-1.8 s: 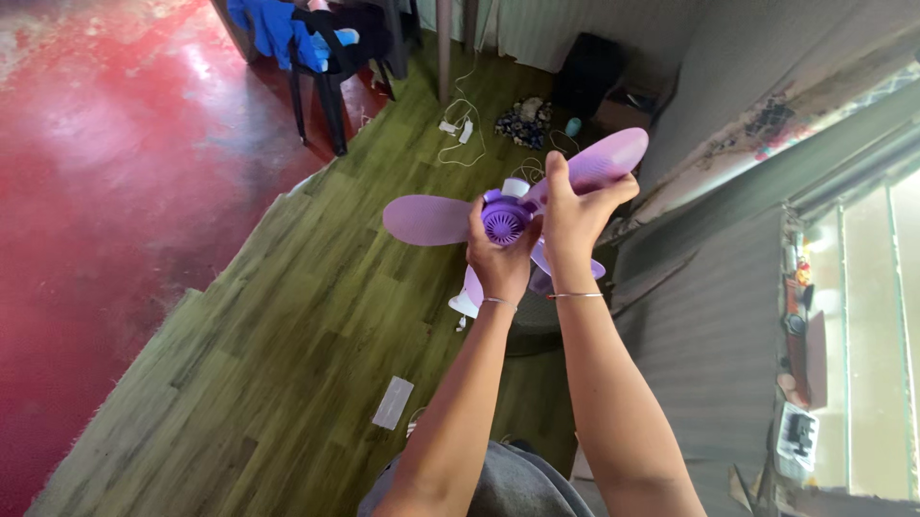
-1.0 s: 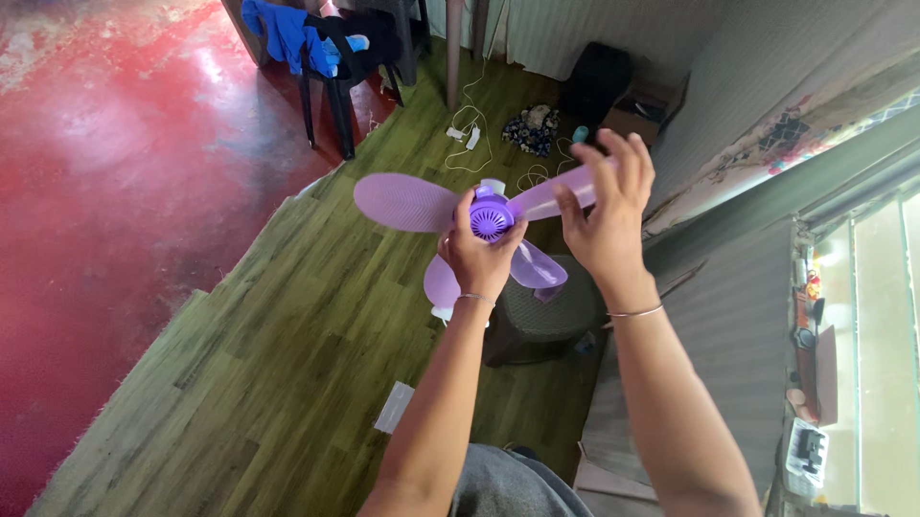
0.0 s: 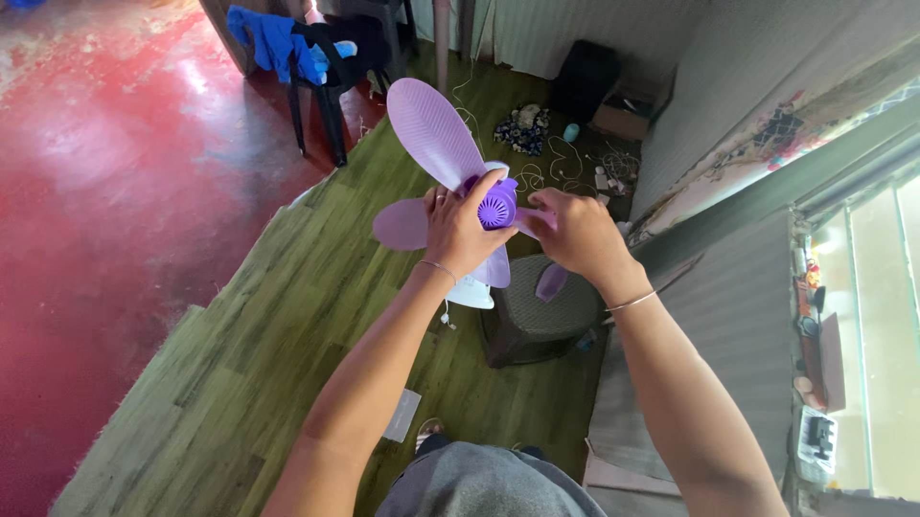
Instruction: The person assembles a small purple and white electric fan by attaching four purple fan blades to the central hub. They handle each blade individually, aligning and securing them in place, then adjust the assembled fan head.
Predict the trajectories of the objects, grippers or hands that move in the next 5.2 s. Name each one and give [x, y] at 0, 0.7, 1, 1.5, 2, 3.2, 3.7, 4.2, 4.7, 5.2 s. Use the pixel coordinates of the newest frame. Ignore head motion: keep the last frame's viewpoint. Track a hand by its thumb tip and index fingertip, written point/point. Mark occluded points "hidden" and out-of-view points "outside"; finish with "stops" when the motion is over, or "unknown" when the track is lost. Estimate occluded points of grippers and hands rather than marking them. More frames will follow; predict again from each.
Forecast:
purple and white electric fan: [494, 211] [518, 211] [527, 205] [532, 221] [520, 236] [471, 255] [466, 252] [480, 228] [503, 207] [520, 194]
purple fan blade: [551, 281] [551, 281] hidden hidden hidden [543, 301] [550, 277] [582, 237] [616, 182] [626, 136]
purple fan blade: [546, 224] [558, 264] [555, 266] [550, 289] [545, 287] [503, 278] [504, 278] [525, 261] [565, 249] [581, 250]
left hand: [513, 232]/[502, 170] [525, 239]/[520, 139] [521, 240]/[487, 156] [544, 262]/[516, 182] [540, 252]/[511, 214] [489, 264]/[467, 242] [488, 259]/[459, 238] [504, 231]/[474, 215] [532, 209]/[502, 188] [552, 199]/[518, 172]
right hand: [527, 224]/[534, 202] [511, 220]/[522, 190] [522, 212]/[539, 188] [530, 228]/[540, 211] [551, 231]/[539, 224] [547, 308]/[546, 304] [553, 287]/[554, 283] [588, 249]/[589, 244] [603, 200]/[616, 181] [595, 163]/[595, 148]

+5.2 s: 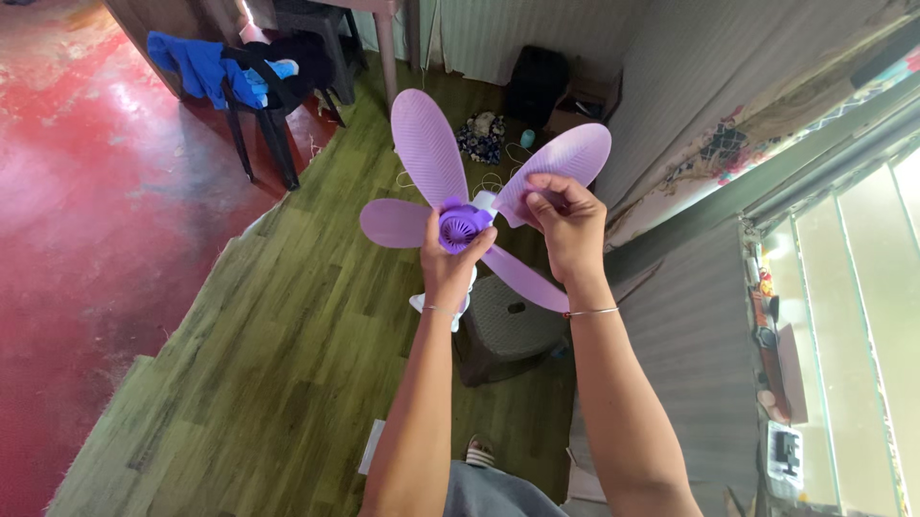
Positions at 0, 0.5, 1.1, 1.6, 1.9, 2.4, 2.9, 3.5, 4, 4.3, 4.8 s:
purple and white electric fan: [461, 228] [469, 230] [465, 233] [465, 236] [471, 221] [493, 210] [501, 205] [499, 224] [507, 197] [541, 172] [567, 142]
purple fan blade: [555, 171] [553, 166] [548, 176] [549, 188] [557, 209] [574, 218] [563, 230] [543, 268] [544, 259] [560, 243] [554, 227]
purple fan blade: [526, 280] [532, 286] [529, 282] [526, 289] [511, 284] [501, 283] [482, 280] [453, 285] [462, 245] [472, 212] [466, 171]
left hand: [493, 232]/[459, 205] [503, 234]/[471, 205] [500, 233]/[466, 205] [502, 238]/[460, 215] [506, 233]/[459, 191] [513, 227]/[488, 165] [518, 232]/[504, 165] [494, 242]/[508, 150] [490, 224]/[455, 146] [398, 207]/[379, 176] [543, 251]/[532, 208]
right hand: [531, 195]/[529, 180] [527, 193]/[527, 181] [515, 200]/[512, 201] [513, 219]/[509, 213] [564, 211]/[600, 172] [546, 222]/[548, 193] [520, 243]/[546, 195] [539, 210]/[526, 197] [556, 190]/[543, 187] [596, 170]/[577, 168] [617, 158]/[602, 152]

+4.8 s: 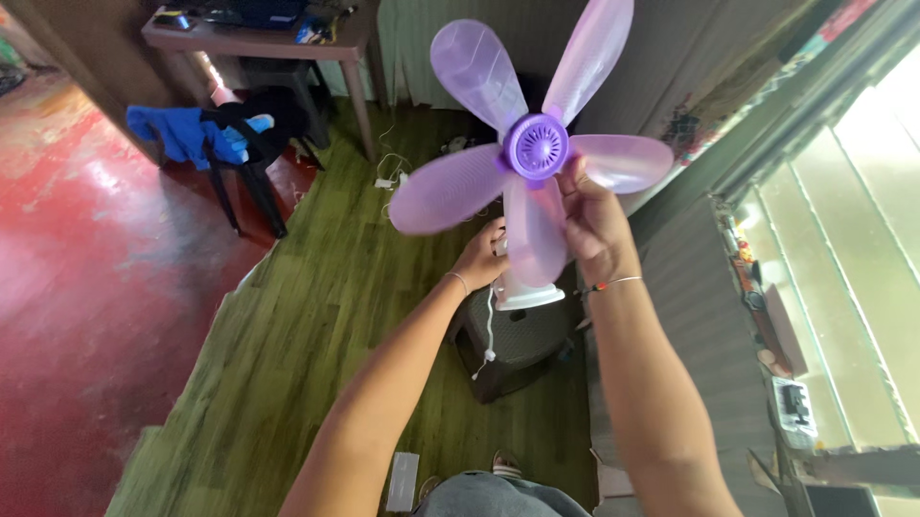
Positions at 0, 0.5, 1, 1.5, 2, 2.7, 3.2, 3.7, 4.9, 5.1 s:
purple and white electric fan: [535, 151] [538, 147] [502, 140] [501, 129] [549, 142] [569, 157] [558, 159] [554, 174] [531, 156] [505, 156]
purple fan blade: [535, 230] [514, 225] [485, 217] [464, 208] [497, 212] [511, 215] [523, 245] [526, 263] [517, 220] [500, 216]
purple fan blade: [446, 190] [447, 157] [412, 151] [406, 115] [452, 118] [505, 105] [517, 101] [525, 137] [488, 126] [483, 124]
left hand: [529, 255]/[512, 216] [530, 239]/[527, 237] [500, 233]/[500, 227] [490, 224]/[484, 217] [499, 231]/[494, 220] [483, 224]/[484, 210] [485, 232]/[475, 204] [504, 219]/[488, 214] [496, 204]/[477, 213] [488, 209]/[467, 212]
right hand: [581, 159]/[567, 155] [577, 180]/[558, 159] [618, 212]/[644, 195] [578, 218]/[597, 174] [552, 207]/[602, 141] [561, 173]/[614, 96] [542, 182]/[603, 98] [533, 200]/[597, 116] [541, 215]/[598, 158] [591, 191]/[617, 150]

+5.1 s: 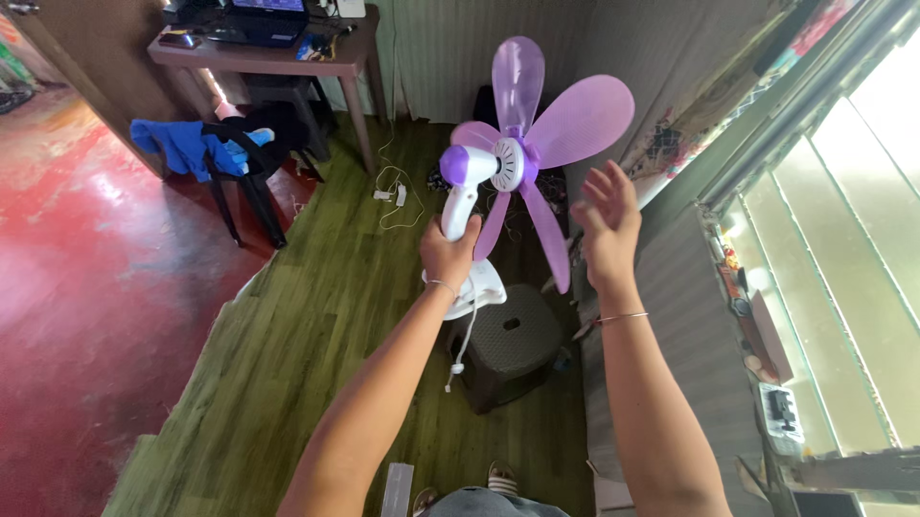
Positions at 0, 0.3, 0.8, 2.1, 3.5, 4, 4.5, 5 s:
purple and white electric fan: [496, 167] [494, 169] [519, 178] [481, 216] [532, 232] [536, 263] [518, 280] [502, 296]
purple fan blade: [492, 225] [492, 210] [475, 227] [455, 249] [569, 225] [571, 249] [553, 272] hidden
purple fan blade: [474, 136] [448, 136] [448, 152] [404, 211] [499, 260] [502, 289] [499, 297] hidden
left hand: [480, 218]/[460, 222] [488, 231]/[472, 230] [512, 260]/[491, 244] [491, 272]/[494, 253] [463, 285]/[456, 236] [481, 298]/[478, 235] [497, 311]/[488, 281] [495, 322]/[479, 311]
right hand: [578, 199]/[603, 160] [558, 176]/[602, 151] [505, 171]/[537, 182] [470, 226]/[485, 212] [524, 267]/[540, 236] [530, 296]/[545, 267] [514, 305]/[524, 283] [496, 322]/[506, 300]

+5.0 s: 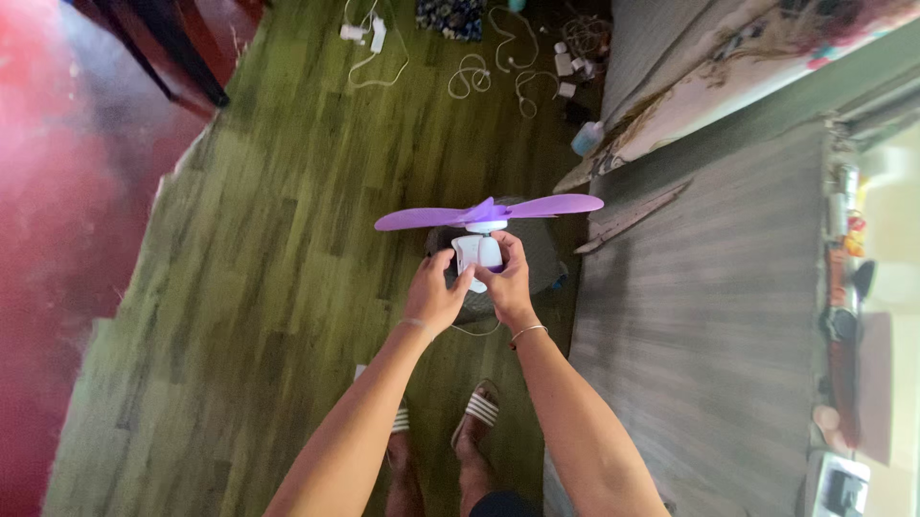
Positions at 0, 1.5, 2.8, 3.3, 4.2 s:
left hand: [469, 274]/[449, 253] [482, 247]/[486, 230] [476, 243]/[479, 215] [484, 240]/[487, 221] [484, 230]/[481, 225]
right hand: [471, 268]/[490, 236] [559, 278]/[568, 255] [495, 252]/[530, 231] [496, 253]/[518, 230] [495, 248]/[515, 240]

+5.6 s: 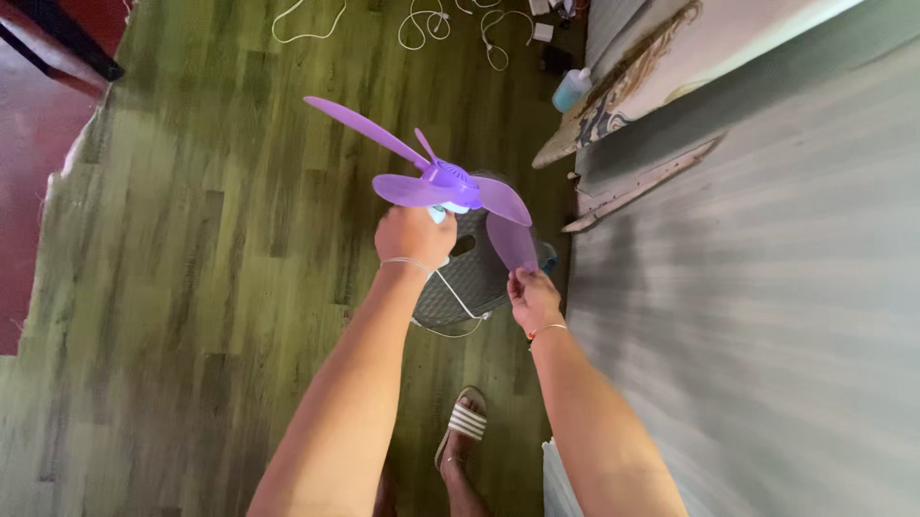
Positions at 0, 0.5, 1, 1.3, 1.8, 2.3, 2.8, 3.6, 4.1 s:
purple and white electric fan: [448, 192] [451, 190] [454, 197] [477, 223] [475, 254] [451, 268] [422, 251] [421, 237] [420, 239]
purple fan blade: [512, 241] [502, 243] [493, 256] [493, 256] [493, 256] [493, 256] [493, 256] hidden hidden
purple fan blade: hidden hidden hidden hidden hidden [421, 320] [417, 313] [410, 302] [398, 298]
left hand: [448, 214]/[432, 200] [455, 217]/[442, 194] [455, 217]/[443, 194] [464, 243]/[459, 217] [457, 250]/[458, 232] [425, 271]/[428, 235] [460, 255]/[415, 223] [450, 256]/[432, 226] [450, 259]/[420, 217]
right hand: [521, 270]/[523, 264] [519, 280]/[523, 273] [509, 237]/[530, 180] [491, 252]/[510, 183] [466, 280]/[498, 239] [430, 286]/[471, 269] [454, 287]/[464, 263] [451, 208]/[515, 204] [450, 214]/[493, 216]

